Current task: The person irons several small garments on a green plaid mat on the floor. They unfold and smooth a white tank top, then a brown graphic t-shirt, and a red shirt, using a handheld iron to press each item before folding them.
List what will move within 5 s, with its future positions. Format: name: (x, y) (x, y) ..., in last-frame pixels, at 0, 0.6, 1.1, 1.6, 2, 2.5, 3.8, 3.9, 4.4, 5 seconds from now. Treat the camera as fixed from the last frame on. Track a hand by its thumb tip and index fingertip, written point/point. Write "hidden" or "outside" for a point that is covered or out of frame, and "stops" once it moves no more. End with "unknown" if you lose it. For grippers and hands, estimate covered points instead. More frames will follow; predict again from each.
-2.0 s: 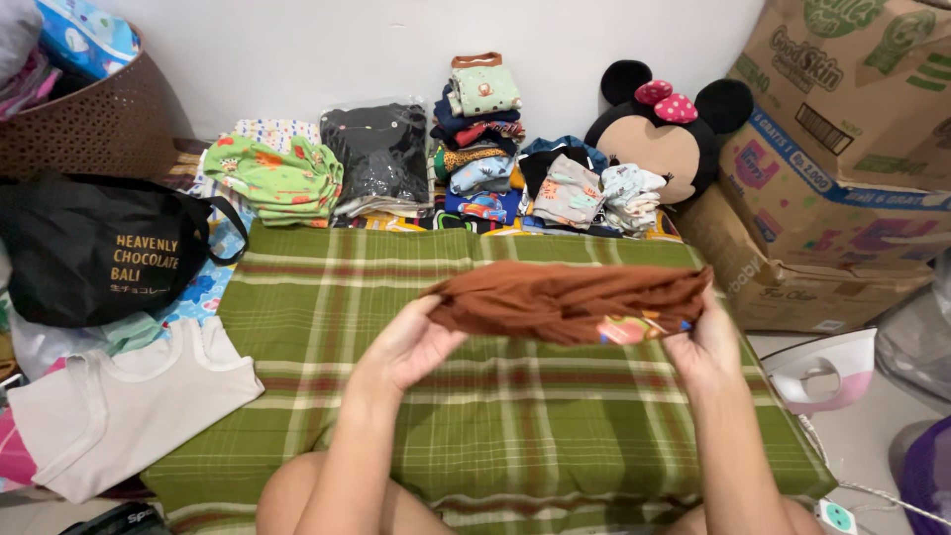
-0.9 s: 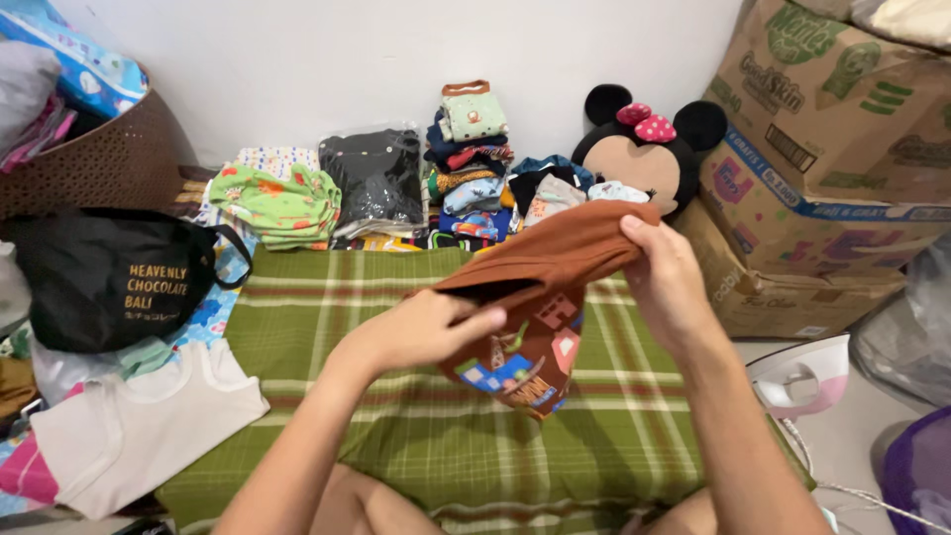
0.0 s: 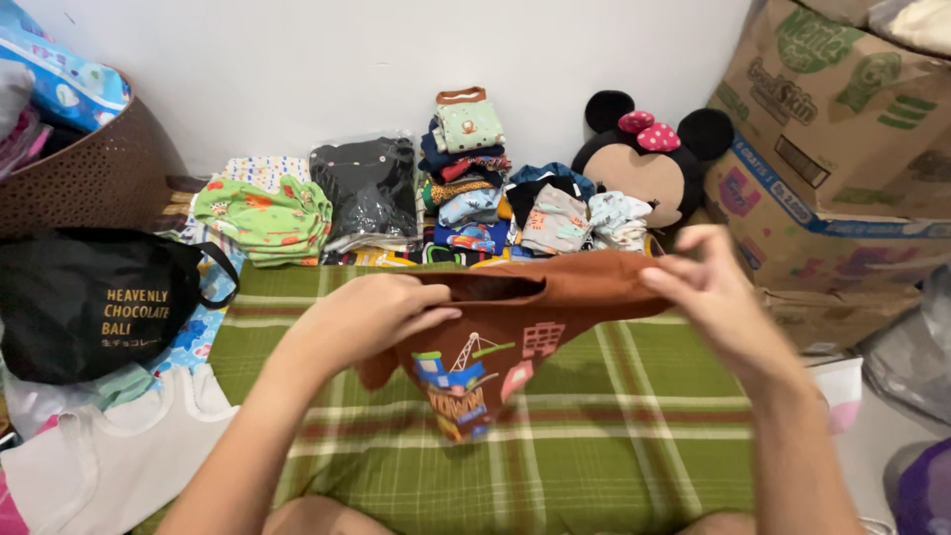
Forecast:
brown graphic t-shirt: (490, 330) (495, 404) (495, 393) (494, 363) (510, 355) (510, 355) (480, 381) (477, 385) (498, 369) (506, 391)
left hand: (453, 319)/(441, 309) (425, 401)/(404, 403) (402, 395)/(405, 407) (411, 313)/(419, 325) (407, 259)/(417, 269) (385, 246)/(399, 251) (385, 390)/(398, 391) (391, 374)/(402, 375) (385, 320)/(375, 298) (414, 355)/(406, 355)
right hand: (655, 273)/(679, 250) (564, 430)/(569, 456) (605, 423)/(604, 422) (577, 391)/(567, 376) (643, 309)/(627, 283) (625, 348)/(623, 362) (577, 374)/(574, 359) (564, 380)/(565, 364) (581, 337)/(573, 317) (575, 364)/(579, 350)

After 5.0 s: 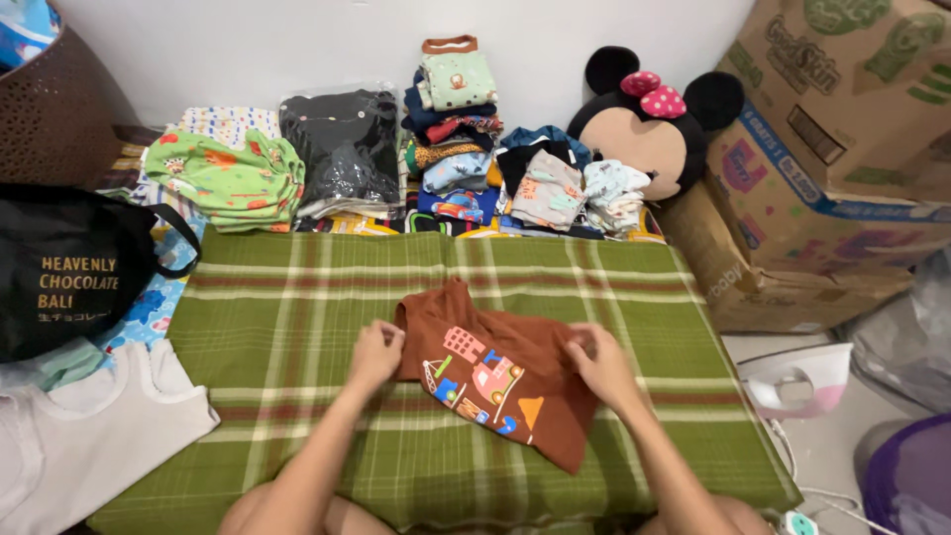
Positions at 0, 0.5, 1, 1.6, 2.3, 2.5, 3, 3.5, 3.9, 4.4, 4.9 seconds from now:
brown graphic t-shirt: (498, 372) (495, 365) (498, 340) (522, 301) (491, 344) (496, 339) (563, 323) (598, 305) (585, 338) (588, 398) (573, 396)
left hand: (401, 331)/(392, 331) (412, 338)/(404, 342) (393, 328)/(384, 316) (411, 260)/(387, 258) (386, 352)/(397, 368) (386, 331)/(405, 339) (420, 152)/(425, 160) (440, 274)/(440, 262) (488, 342)/(484, 356) (480, 431)/(456, 433) (492, 324)/(481, 330)
right hand: (572, 346)/(577, 331) (475, 253)/(469, 258) (634, 225)/(650, 202) (600, 172)/(608, 141) (571, 408)/(578, 412) (637, 371)/(632, 372) (726, 232)/(727, 214) (707, 342)/(704, 321) (670, 416)/(684, 403) (695, 433)/(709, 420) (539, 292)/(551, 285)

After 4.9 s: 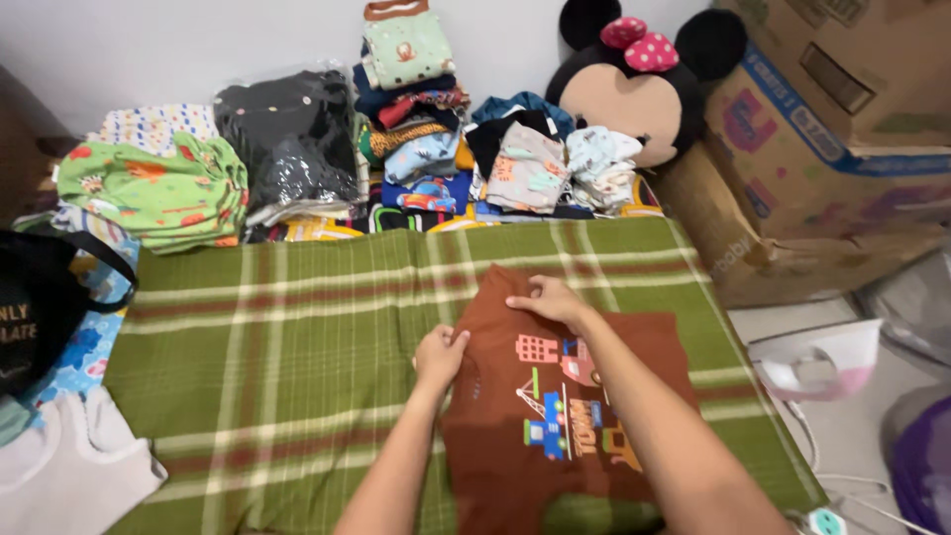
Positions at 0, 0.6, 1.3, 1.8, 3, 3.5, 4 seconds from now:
brown graphic t-shirt: (562, 404) (562, 406) (573, 421) (588, 426) stops
left hand: (467, 333)/(457, 340) (462, 335)/(450, 336) outside/(694, 513) outside (607, 407)/(626, 405) (724, 425)/(740, 428) (435, 325)/(426, 330)
right hand: (517, 294)/(530, 283) (658, 354)/(675, 326) outside outside outside outside (836, 356)/(849, 361)

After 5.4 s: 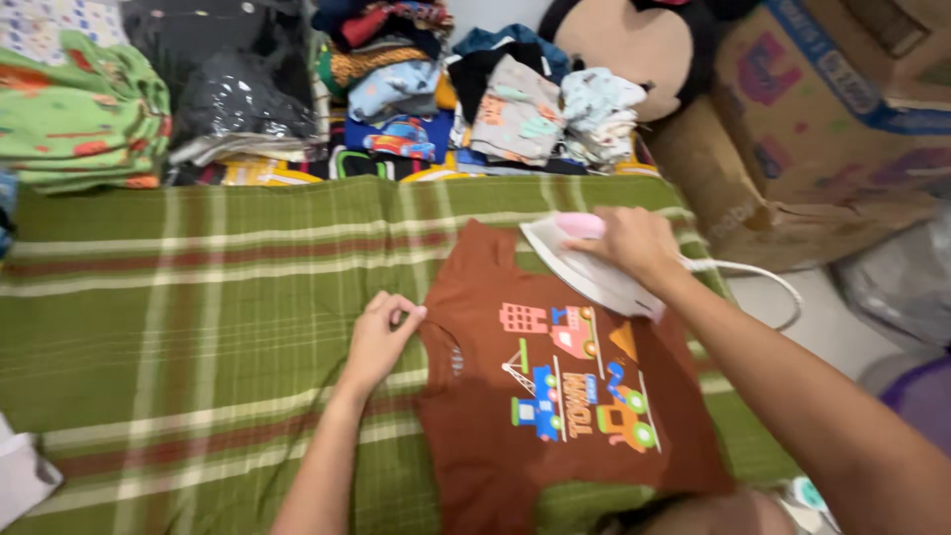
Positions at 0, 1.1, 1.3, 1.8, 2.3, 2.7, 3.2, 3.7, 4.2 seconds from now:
brown graphic t-shirt: (565, 379) (556, 390) (556, 390) (556, 390) (556, 390) (556, 390) (556, 390) (556, 390) (561, 402)
white and pink iron: (590, 267) outside outside (718, 374) (496, 410) (862, 300) (825, 372) (825, 363) (856, 385)
left hand: (424, 311)/(413, 316) (229, 363)/(249, 364) (234, 361)/(255, 362) (332, 375)/(344, 389) (282, 439)/(296, 449) (476, 409)/(478, 408) (710, 448)/(717, 398) (586, 417)/(580, 379) (429, 454)/(429, 450)
right hand: (563, 250)/(597, 224) outside/(508, 513) outside/(530, 520) (682, 351)/(727, 309) (457, 412)/(486, 359) (876, 273)/(876, 292) (814, 385)/(835, 377) (806, 399)/(852, 399) (721, 439)/(707, 433)

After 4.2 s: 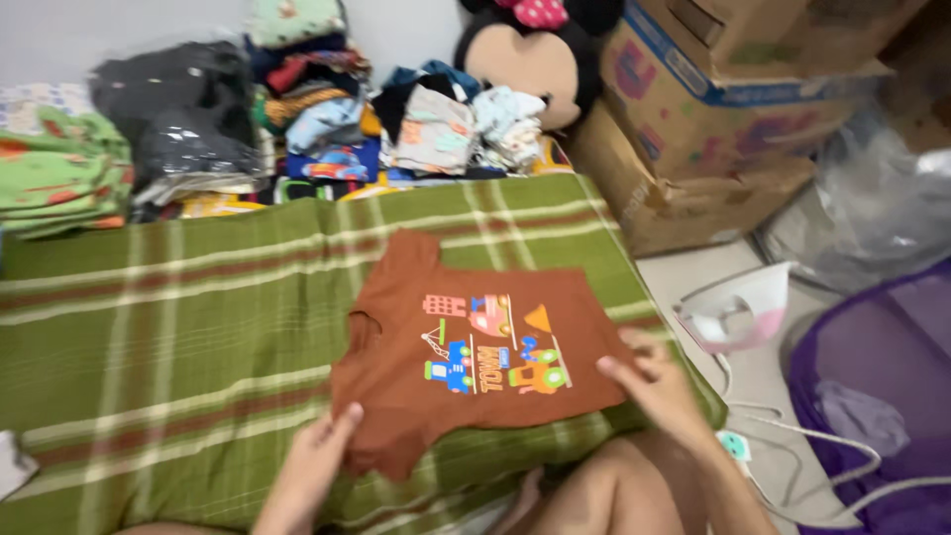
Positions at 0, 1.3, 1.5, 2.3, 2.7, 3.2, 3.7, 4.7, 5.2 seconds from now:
brown graphic t-shirt: (475, 351) (401, 317) (400, 319) (412, 330) (412, 335) (405, 335) (406, 339) (407, 343) (390, 342)
left hand: (361, 403)/(369, 407) (297, 419)/(292, 441) (311, 426)/(326, 456) (347, 463)/(341, 458) (312, 415)/(295, 433) (311, 439)/(316, 456) (286, 423)/(287, 437) (294, 281)/(281, 294) (264, 276)/(255, 284)
right hand: (604, 358)/(600, 359) (535, 349)/(546, 352) (537, 345)/(545, 348) (552, 345)/(564, 350) (540, 358)/(559, 347) (385, 488)/(374, 462) (521, 362)/(524, 331) (478, 277)/(497, 243) (745, 322)/(766, 324)

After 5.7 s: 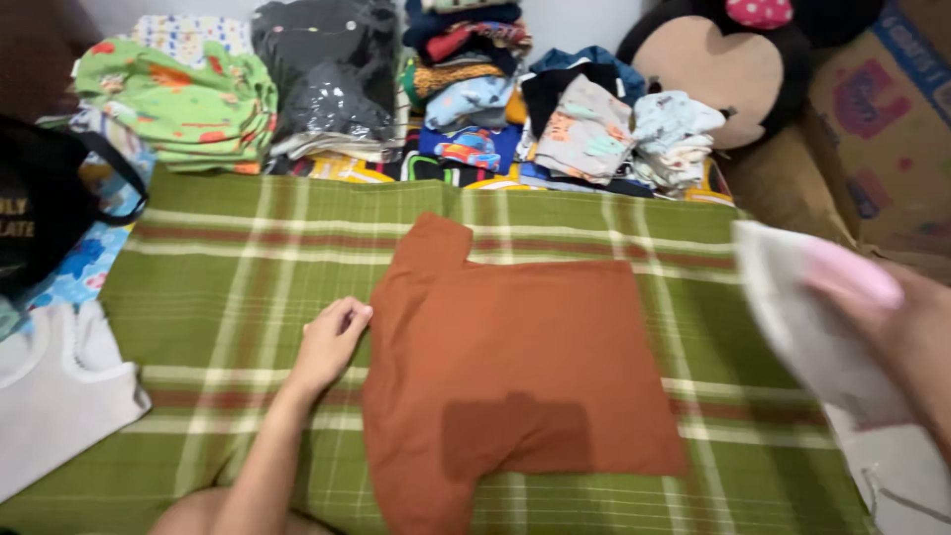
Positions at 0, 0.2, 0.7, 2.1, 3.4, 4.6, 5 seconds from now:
brown graphic t-shirt: (513, 369) (513, 369) (513, 369) (513, 369) (513, 369) (503, 384) (489, 355)
white and pink iron: (825, 320) (561, 309) (487, 330) (647, 434) (522, 341) (593, 358) (461, 417)
left hand: (365, 311)/(360, 319) (359, 310)/(357, 317) (370, 303)/(368, 315) (359, 366)/(349, 378) (294, 456)/(312, 456) (403, 436)/(391, 442) (302, 403)/(311, 405)
right hand: (767, 292)/(810, 268) (531, 295)/(561, 259) (465, 335)/(479, 299) (655, 433)/(656, 390) (485, 331)/(536, 303) (559, 348)/(600, 316) (434, 442)/(465, 391)

